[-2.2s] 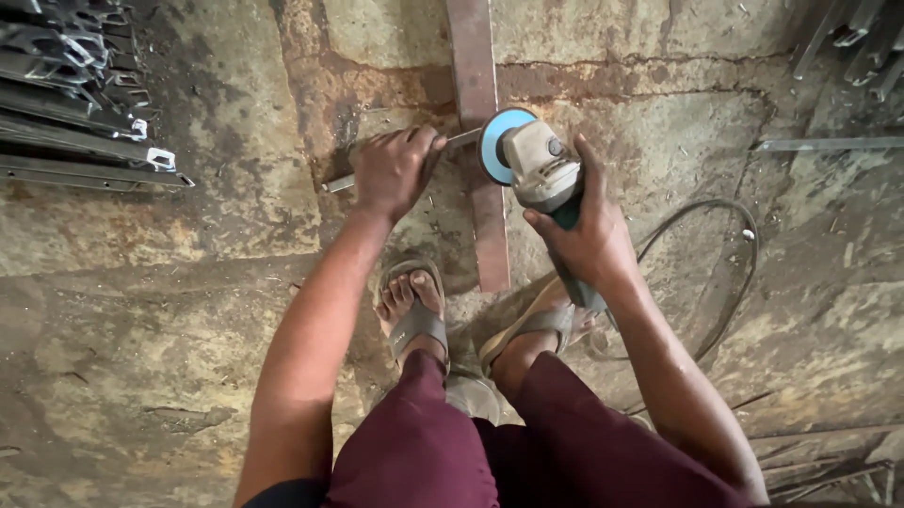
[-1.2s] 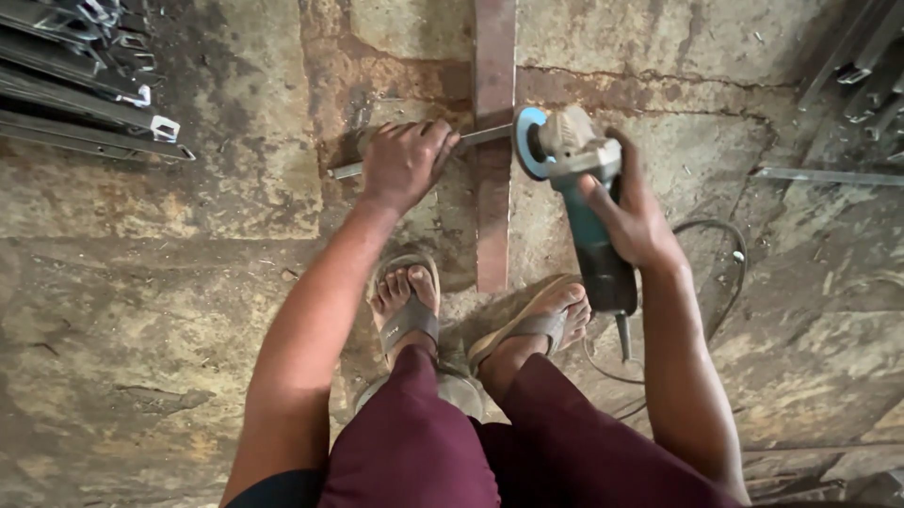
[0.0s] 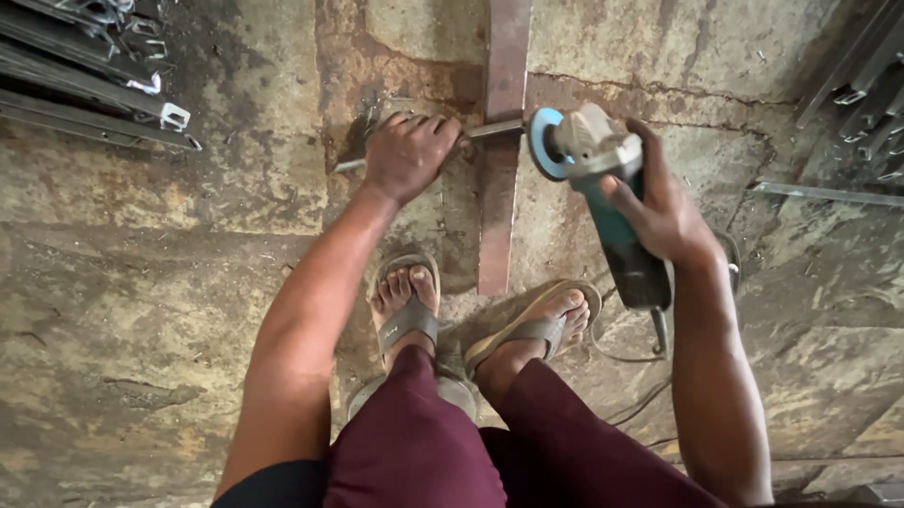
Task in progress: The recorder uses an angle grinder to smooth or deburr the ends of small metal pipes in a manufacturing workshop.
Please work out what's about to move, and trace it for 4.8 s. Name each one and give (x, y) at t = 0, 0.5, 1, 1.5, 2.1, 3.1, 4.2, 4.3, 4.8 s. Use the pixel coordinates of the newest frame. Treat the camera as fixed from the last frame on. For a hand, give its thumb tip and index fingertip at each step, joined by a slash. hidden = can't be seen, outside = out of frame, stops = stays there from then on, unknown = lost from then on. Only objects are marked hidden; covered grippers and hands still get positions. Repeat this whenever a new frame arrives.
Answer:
angle grinder with blue disc: (607, 190) (596, 250) (595, 229) (571, 194) (579, 217) (636, 253) (598, 234) (587, 228) (594, 255)
short square metal pipe: (431, 145) (428, 148) (424, 138) (417, 132) (420, 133) (414, 163) stops
left hand: (460, 133)/(449, 127) (464, 151)/(456, 127) (458, 119)/(446, 121) (453, 107)/(436, 112) (463, 123)/(442, 119) (384, 177)/(393, 188) (450, 173)/(439, 152) (449, 173)/(441, 152) (451, 166)/(434, 157)
right hand: (603, 180)/(636, 117) (593, 260)/(618, 187) (580, 238)/(621, 185) (544, 206)/(602, 143) (555, 225)/(611, 164) (622, 251)/(661, 201) (568, 244)/(614, 177) (560, 240)/(605, 172) (571, 255)/(614, 201)

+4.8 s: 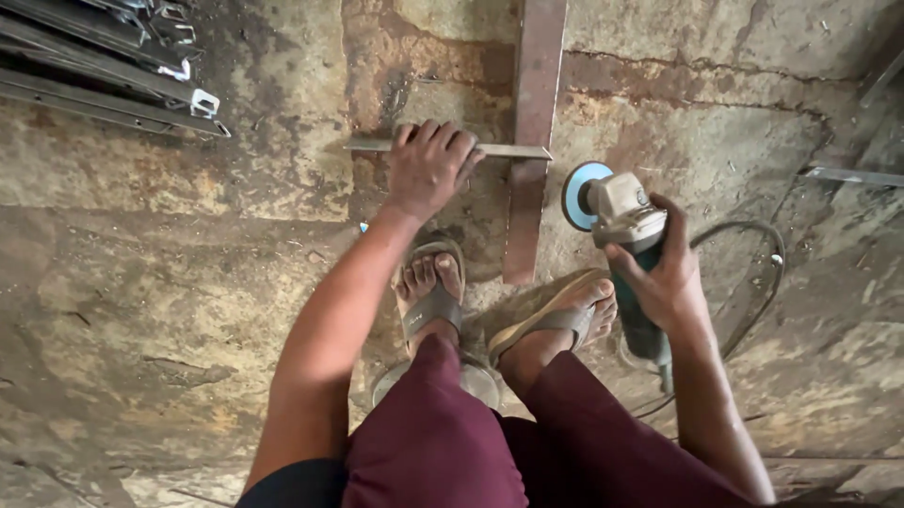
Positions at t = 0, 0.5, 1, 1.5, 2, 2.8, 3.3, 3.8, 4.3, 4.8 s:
angle grinder with blue disc: (631, 248) (602, 243) (590, 242) (597, 219) (587, 243) (622, 201) (612, 217) (621, 219) (617, 190) (634, 214)
left hand: (483, 149)/(465, 139) (482, 134)/(464, 131) (487, 141)/(467, 130) (490, 134)/(477, 133) (493, 128)/(471, 132) (494, 127)/(473, 127) (497, 133)/(475, 123) (496, 142)/(480, 125) (484, 120)/(476, 119) (491, 136)/(474, 121)
right hand: (607, 248)/(658, 191) (582, 242)/(631, 186) (568, 247)/(618, 190) (571, 233)/(631, 173) (562, 251)/(618, 191) (612, 196)/(653, 139) (595, 218)/(651, 156) (603, 221)/(663, 160) (597, 201)/(664, 119) (623, 212)/(681, 155)

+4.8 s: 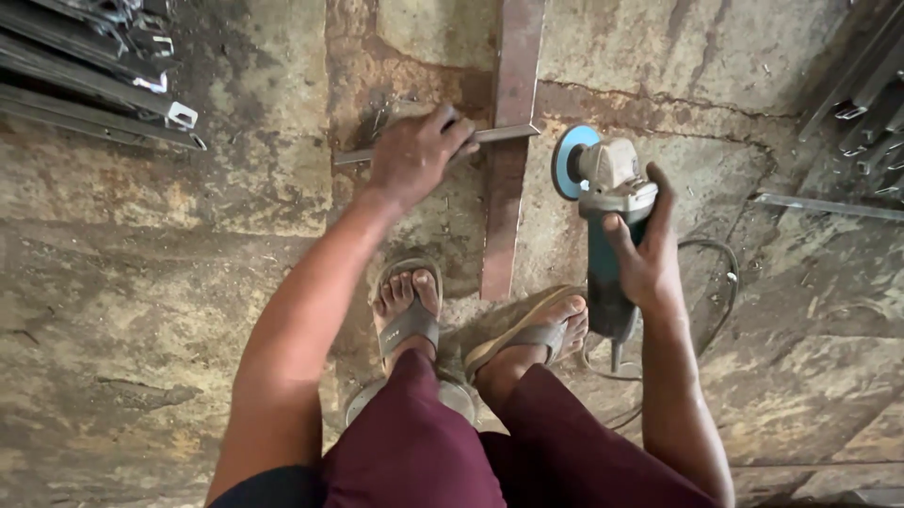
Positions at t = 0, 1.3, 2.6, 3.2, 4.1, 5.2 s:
angle grinder with blue disc: (614, 219) (584, 243) (636, 259) (603, 194) (622, 236) (607, 237)
short square metal pipe: (436, 144) (434, 131) (450, 125) (446, 128) (443, 130) (448, 122)
left hand: (478, 145)/(461, 132) (474, 133)/(460, 115) (489, 120)/(481, 106) (477, 123)/(477, 116) (481, 134)/(472, 113) (483, 112)/(473, 105)
right hand: (604, 217)/(655, 165) (570, 248)/(628, 192) (623, 258)/(684, 208) (580, 198)/(652, 129) (599, 240)/(657, 185) (593, 234)/(634, 187)

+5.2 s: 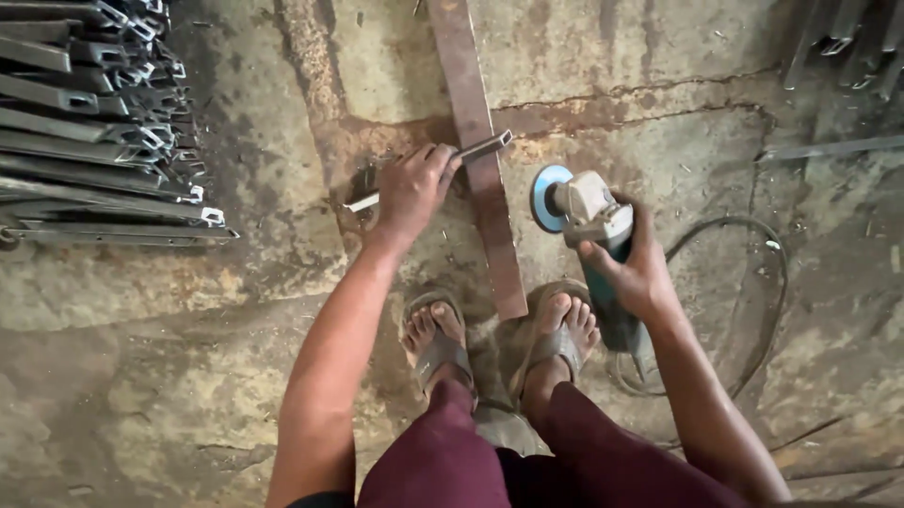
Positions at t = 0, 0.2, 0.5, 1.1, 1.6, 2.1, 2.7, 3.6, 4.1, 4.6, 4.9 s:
angle grinder with blue disc: (600, 244) (589, 218) (591, 208) (591, 239) (619, 265) (616, 270) (576, 229) (580, 254) (590, 279) (623, 254) (633, 260)
short square metal pipe: (429, 172) (432, 169) (430, 171) (428, 167) (398, 180) (429, 195) (422, 187) (427, 194) (425, 197) (452, 166) outside
left hand: (457, 156)/(449, 152) (461, 154)/(453, 155) (458, 157)/(448, 154) (457, 163)/(448, 148) (357, 175)/(365, 182) (453, 210)/(449, 182) (456, 192)/(449, 169) (450, 202)/(449, 178) (448, 204)/(445, 179) (460, 146)/(464, 142) outside
right hand: (582, 244)/(617, 191) (572, 218)/(609, 167) (573, 196)/(603, 142) (578, 231)/(608, 183) (614, 262)/(640, 215) (598, 272)/(636, 213) (553, 248)/(597, 174) (565, 253)/(599, 202) (576, 279)/(601, 222) (611, 246)/(642, 190) (623, 255)/(655, 201)

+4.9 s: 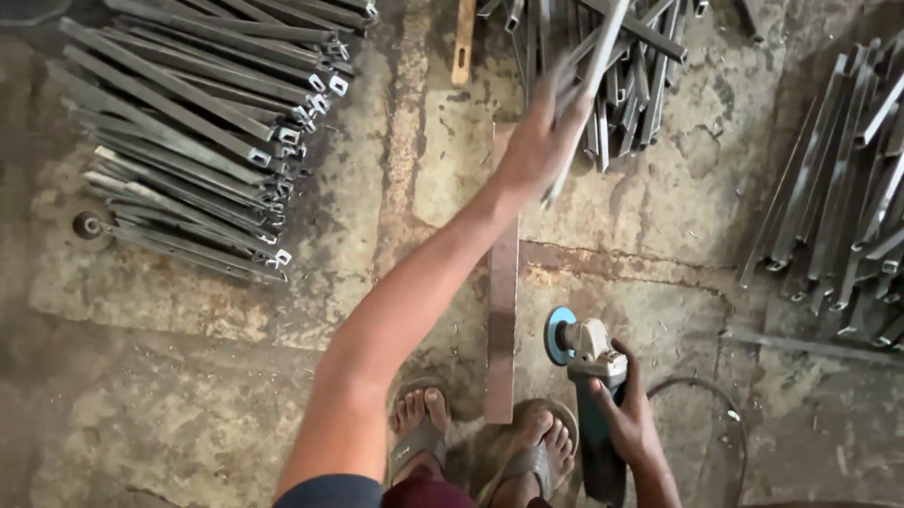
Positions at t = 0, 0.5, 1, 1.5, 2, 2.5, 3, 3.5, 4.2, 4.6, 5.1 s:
angle grinder with blue disc: (597, 388) (598, 393) (604, 385) (596, 391) (589, 384) (568, 361) (560, 363) (562, 366) (549, 374) (547, 369) (548, 379)
short square metal pipe: (198, 257) (198, 257) (161, 304) (235, 338) (425, 332) (430, 324) (428, 325) (427, 323) (427, 319) stops
left hand: (578, 118)/(559, 72) (370, 311)/(380, 307) (229, 324)/(224, 294) (277, 340)/(271, 326) (468, 341)/(462, 323) (460, 336)/(467, 315) (462, 332)/(468, 315) (474, 320)/(462, 314) stops
right hand: (590, 381)/(615, 342) (589, 404)/(606, 358) (606, 388)/(626, 356) (591, 390)/(613, 351) (574, 392)/(603, 336) (551, 372)/(572, 312) (544, 370)/(565, 314) (543, 370)/(574, 321) (531, 385)/(562, 327) (530, 379)/(560, 324) (531, 386)/(563, 338)

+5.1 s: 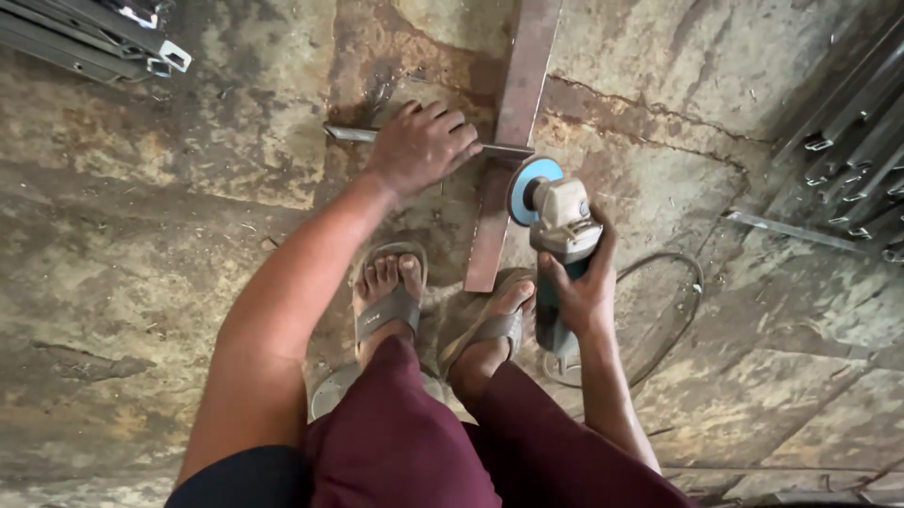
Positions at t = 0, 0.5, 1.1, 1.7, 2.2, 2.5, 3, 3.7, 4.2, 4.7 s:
angle grinder with blue disc: (562, 251) (544, 264) (543, 257) (557, 230) (578, 218) (575, 233) (568, 224) (568, 243) (570, 240) (558, 257)
left hand: (481, 152)/(464, 138) (479, 153)/(472, 133) (478, 142)/(465, 133) (479, 136)/(462, 125) (478, 128)/(466, 121) (480, 133)/(463, 124) (476, 146)/(464, 120) (474, 149)/(462, 123) (472, 148)/(463, 122) (475, 140)/(462, 124)
right hand: (540, 255)/(595, 207) (523, 268)/(576, 216) (524, 261)/(573, 207) (532, 239)/(592, 184) (551, 223)/(615, 164) (554, 235)/(611, 184) (568, 217)/(595, 177) (560, 236)/(596, 191) (565, 230)/(601, 191) (556, 246)/(585, 208)

